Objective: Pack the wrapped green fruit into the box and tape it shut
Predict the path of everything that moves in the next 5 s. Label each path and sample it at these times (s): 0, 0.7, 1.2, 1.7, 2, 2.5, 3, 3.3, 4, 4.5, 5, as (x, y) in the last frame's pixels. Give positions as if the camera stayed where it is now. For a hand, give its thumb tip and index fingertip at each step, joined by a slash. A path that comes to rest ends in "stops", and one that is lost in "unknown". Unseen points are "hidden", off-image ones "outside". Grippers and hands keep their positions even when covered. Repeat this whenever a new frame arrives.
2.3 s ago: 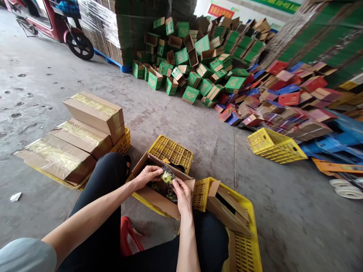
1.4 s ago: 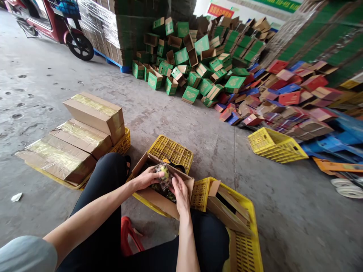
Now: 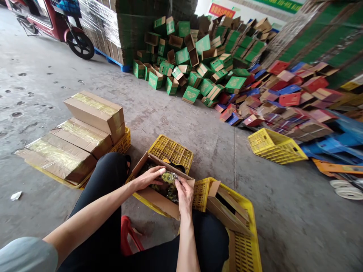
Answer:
left hand: (165, 169)/(167, 168) (165, 178)/(167, 171) (167, 179)/(168, 171) (167, 182)/(167, 172) (167, 180)/(165, 176) (167, 180)/(169, 171) (167, 180)/(170, 172) (167, 175)/(168, 176) (165, 171)/(165, 174) (166, 174)/(168, 172) (165, 174)/(166, 171)
right hand: (176, 180)/(174, 176) (183, 178)/(180, 171) (177, 179)/(182, 171) (179, 178)/(178, 176) (179, 179)/(179, 177) (178, 178)/(177, 177) (176, 179)/(175, 176) (175, 180)/(174, 178) (176, 179)/(176, 173) (177, 179)/(176, 176) unknown

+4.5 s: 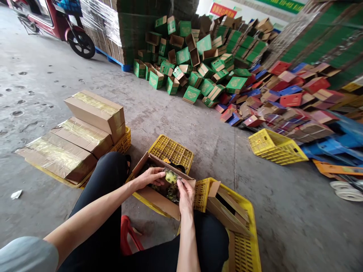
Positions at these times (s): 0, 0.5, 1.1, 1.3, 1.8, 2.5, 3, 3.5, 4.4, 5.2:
plastic-wrapped green fruit: (171, 178) (170, 178) (170, 182) (169, 182) (170, 181) (170, 180) (169, 175) (168, 175) (155, 169) (149, 167)
plastic-wrapped green fruit: (173, 196) (173, 196) (173, 196) (173, 196) (173, 196) (173, 196) (173, 196) (173, 196) (173, 190) (169, 187)
left hand: (166, 174)/(169, 172) (166, 174)/(166, 171) (168, 180)/(168, 173) (168, 178)/(166, 175) (168, 176)/(165, 172) (166, 170)/(163, 170) (166, 173)/(167, 173) (164, 168)/(163, 174) (156, 170)/(158, 164) (165, 183)/(169, 183)

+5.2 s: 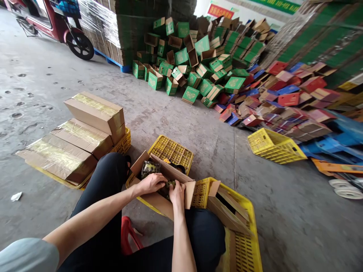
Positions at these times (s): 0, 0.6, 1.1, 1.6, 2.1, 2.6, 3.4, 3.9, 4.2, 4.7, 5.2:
plastic-wrapped green fruit: (170, 187) (170, 183) (171, 179) (171, 179) (170, 178) (171, 179) (170, 175) (171, 177) (169, 180) stops
left hand: (165, 183)/(169, 183) (165, 191)/(170, 174) (168, 176)/(168, 172) (167, 170)/(162, 174) (166, 168)/(162, 173) (167, 170)/(165, 175) (167, 170)/(165, 171) (169, 178)/(173, 169) (168, 173)/(169, 177) (169, 173)/(171, 171) (169, 177)/(169, 172)
right hand: (174, 185)/(175, 180) (176, 180)/(174, 178) (179, 180)/(179, 174) (179, 180)/(178, 180) (179, 178)/(177, 178) (180, 179)/(178, 179) (174, 181)/(182, 168) (178, 179)/(176, 174) (178, 178)/(175, 175) (181, 178)/(180, 189) (183, 178)/(179, 174)

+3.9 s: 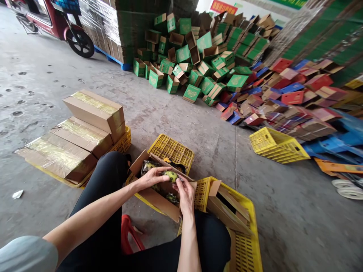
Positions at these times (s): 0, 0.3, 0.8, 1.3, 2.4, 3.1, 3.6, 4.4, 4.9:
left hand: (169, 178)/(173, 168) (168, 173)/(169, 177) (169, 173)/(171, 171) (168, 176)/(169, 172) (167, 179)/(165, 177) (167, 176)/(164, 175) (167, 179)/(166, 174) (167, 174)/(169, 171) (169, 181)/(170, 172)
right hand: (178, 178)/(176, 174) (178, 178)/(175, 175) (181, 178)/(180, 188) (183, 178)/(179, 173) (177, 183)/(178, 185) (181, 182)/(179, 185) (182, 185)/(180, 189) (181, 182)/(184, 177) (180, 180)/(179, 177)

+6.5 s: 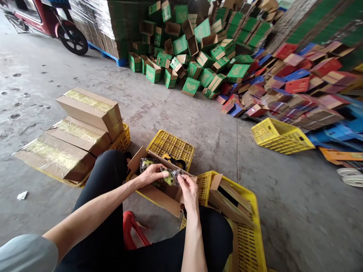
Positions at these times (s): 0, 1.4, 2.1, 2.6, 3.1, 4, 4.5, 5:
plastic-wrapped green fruit: (170, 177) (169, 176) (164, 178) (163, 184) (165, 177) (162, 181) (169, 177) (166, 176)
left hand: (170, 174)/(167, 173) (168, 175)/(169, 175) (165, 166)/(162, 171) (166, 169)/(161, 173) (166, 170)/(162, 170) (166, 166)/(162, 171) (164, 163)/(166, 171) (167, 176)/(167, 172)
right hand: (179, 175)/(177, 176) (177, 175)/(176, 176) (174, 177)/(173, 177) (171, 177)/(168, 180) (177, 175)/(174, 174) (171, 176)/(170, 177) (178, 175)/(175, 174) (171, 178)/(171, 177)

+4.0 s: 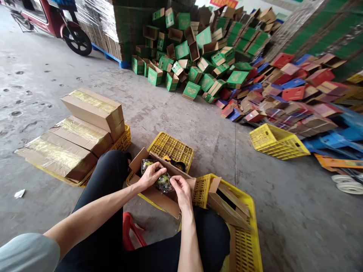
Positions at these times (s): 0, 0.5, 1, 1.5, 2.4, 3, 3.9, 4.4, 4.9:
plastic-wrapped green fruit: (164, 181) (170, 178) (167, 177) (167, 179) (169, 182) (172, 178) stops
left hand: (167, 168)/(163, 172) (165, 165)/(167, 172) (168, 177)/(167, 174) (170, 181)/(169, 174) (171, 187)/(174, 175) (170, 184)/(171, 175) (170, 183)/(172, 175) (167, 170)/(166, 171) (166, 166)/(168, 167)
right hand: (172, 178)/(171, 179) (178, 177)/(176, 176) (171, 180)/(172, 179) (172, 178)/(172, 176) (176, 178)/(176, 178) (179, 178)/(181, 173) (182, 178)/(182, 175) (180, 179)/(182, 179) (181, 181)/(182, 182)

